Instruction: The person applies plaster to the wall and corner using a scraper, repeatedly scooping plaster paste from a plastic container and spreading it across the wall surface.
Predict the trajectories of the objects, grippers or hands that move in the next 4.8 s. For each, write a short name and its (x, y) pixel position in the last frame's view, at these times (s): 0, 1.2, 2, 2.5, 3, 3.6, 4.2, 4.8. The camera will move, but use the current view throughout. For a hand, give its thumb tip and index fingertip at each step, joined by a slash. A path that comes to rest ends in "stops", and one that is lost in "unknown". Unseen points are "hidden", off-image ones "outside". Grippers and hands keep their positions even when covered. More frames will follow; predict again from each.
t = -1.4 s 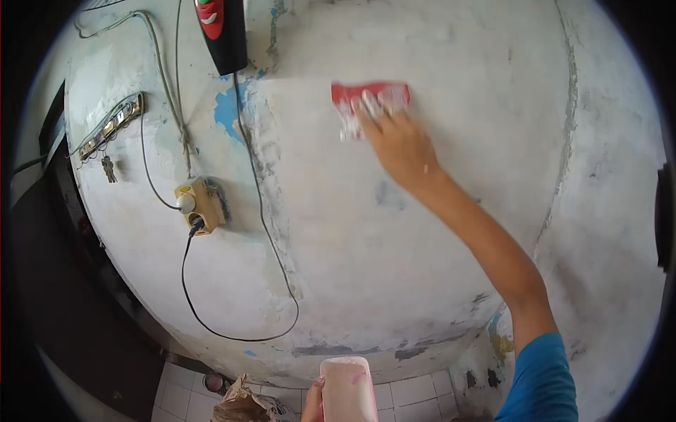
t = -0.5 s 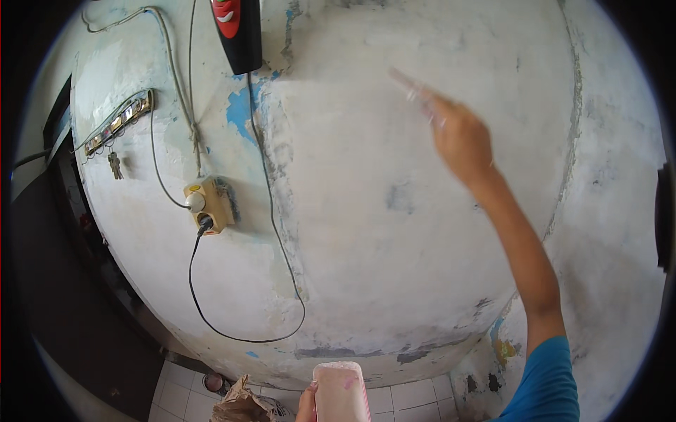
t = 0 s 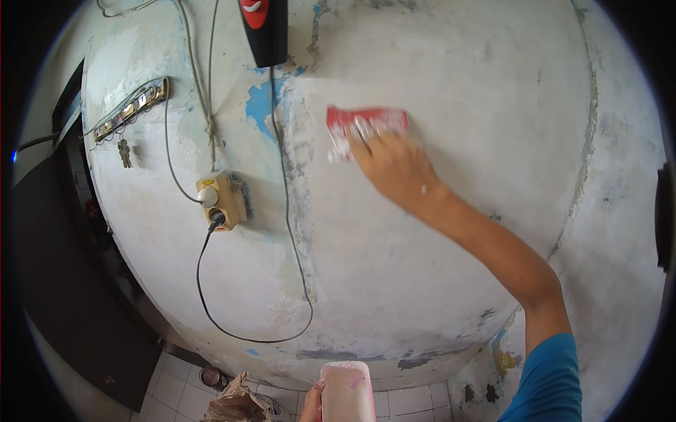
red plastic scraper: (362, 128) (381, 372) (428, 417) (466, 406) (428, 419) outside outside (496, 283)
pink plastic plaster container: hidden (348, 392) outside outside outside outside outside (370, 394)
right hand: (368, 156)/(362, 143) (394, 356)/(388, 357) outside (480, 406)/(478, 396) (435, 409)/(431, 397) outside outside (505, 294)/(513, 278)

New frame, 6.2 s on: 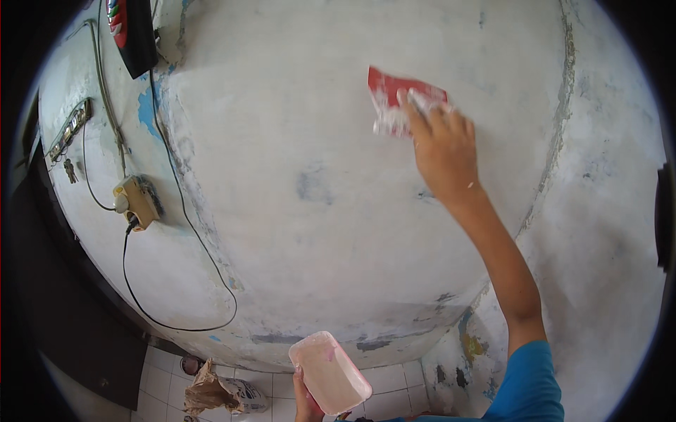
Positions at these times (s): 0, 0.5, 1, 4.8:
red plastic scraper: (402, 101) (382, 77) (441, 123) (403, 157)
pink plastic plaster container: (331, 372) (320, 371) (310, 370) (315, 375)
right hand: (420, 131)/(408, 99) (410, 102)/(393, 75) (457, 160)/(452, 126) (426, 179)/(412, 159)

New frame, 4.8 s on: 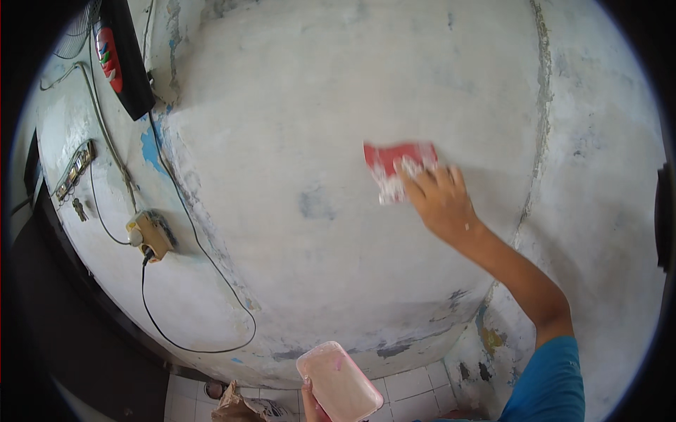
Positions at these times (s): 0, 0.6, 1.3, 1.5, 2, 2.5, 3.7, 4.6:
red plastic scraper: (397, 166) (419, 197) (402, 322) (401, 357) (370, 387) (350, 383) outside (455, 140)
pink plastic plaster container: (339, 383) (352, 389) (357, 377) (361, 375) (348, 393) (290, 407) (324, 407) (361, 374)
left hand: (306, 377)/(324, 368) (318, 387)/(333, 374) (324, 376)/(334, 360) (329, 372)/(338, 357) (315, 380)/(329, 372) (262, 391)/(273, 382) (306, 391)/(316, 386) (328, 361)/(346, 351)
right hand: (422, 184)/(406, 167) (441, 210)/(428, 187) (418, 315)/(410, 309) (415, 345)/(407, 340) (403, 386)/(386, 384) (367, 384)/(357, 373) outside/(372, 407) (466, 174)/(463, 146)

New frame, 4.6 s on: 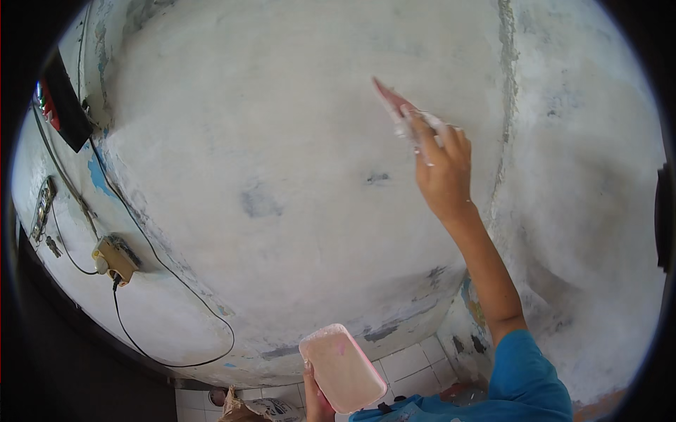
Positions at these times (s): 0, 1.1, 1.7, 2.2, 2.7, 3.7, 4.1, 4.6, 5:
red plastic scraper: (402, 111) (400, 140) (367, 186) (363, 206) (346, 228) (371, 91) (416, 119) (425, 121) (419, 289)
pink plastic plaster container: (342, 368) hidden hidden (331, 377) (328, 382) (335, 382) (331, 385) (333, 387) (347, 369)
right hand: (420, 147)/(412, 116) (416, 170)/(400, 143) (390, 201)/(371, 179) (385, 221)/(365, 203) (370, 237)/(348, 221) (395, 127)/(374, 97) (429, 162)/(413, 132) (437, 157)/(427, 129) (429, 292)/(425, 281)

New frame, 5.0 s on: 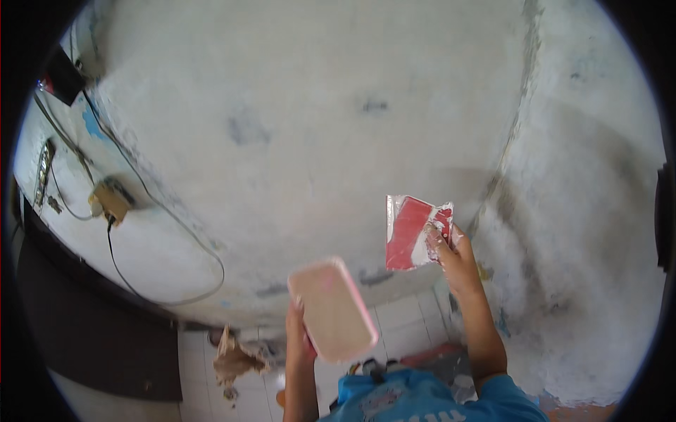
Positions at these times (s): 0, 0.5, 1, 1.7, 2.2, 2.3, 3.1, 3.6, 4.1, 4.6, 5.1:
red plastic scraper: (415, 231) (444, 279) (401, 295) (341, 321) (315, 310) (310, 312) (321, 318) (358, 316) (376, 302) (368, 310) (416, 263)
pink plastic plaster container: (333, 309) (378, 302) (381, 306) (343, 320) (321, 326) (319, 325) (316, 327) (318, 330) (331, 327) (327, 303) (358, 296)
left hand: (297, 302)/(312, 289) (345, 293)/(351, 275) (358, 313)/(353, 291) (314, 327)/(331, 308) (297, 326)/(309, 312) (293, 325)/(306, 311) (285, 321)/(304, 308) (289, 319)/(305, 306) (299, 308)/(321, 304) (308, 270)/(329, 273) (351, 267)/(357, 265)
right hand: (425, 236)/(422, 223) (455, 280)/(452, 272) (413, 307)/(406, 288) (347, 325)/(346, 311) (321, 317)/(314, 297) (315, 319)/(310, 301) (326, 313)/(334, 307) (365, 307)/(366, 304) (387, 307)/(388, 299) (396, 323)/(379, 320) (428, 257)/(426, 241)

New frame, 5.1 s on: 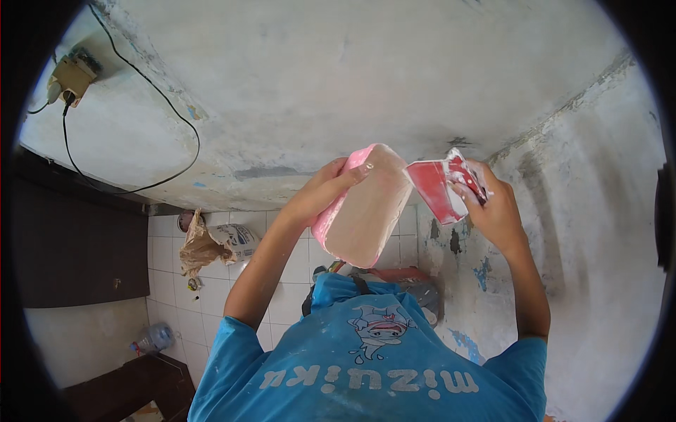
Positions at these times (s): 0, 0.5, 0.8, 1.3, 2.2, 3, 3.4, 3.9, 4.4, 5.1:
red plastic scraper: (444, 188) (426, 211) (395, 244) (405, 236) outside (503, 36) hidden (544, 44) (471, 121) (462, 175)
pink plastic plaster container: (361, 206) (370, 208) (372, 208) (371, 199) (377, 201) (367, 210) (360, 209) (348, 208) (364, 205) (380, 184)
left hand: (364, 169)/(366, 167) (392, 177)/(376, 169) (385, 175)/(375, 177) (358, 171)/(364, 173) (343, 179)/(368, 172) (329, 192)/(352, 183) unknown
right hand: (460, 186)/(461, 167) (435, 200)/(431, 183) (403, 228)/(394, 214) (415, 217)/(403, 209) (579, 40)/(587, 14) (515, 68)/(510, 35) unknown

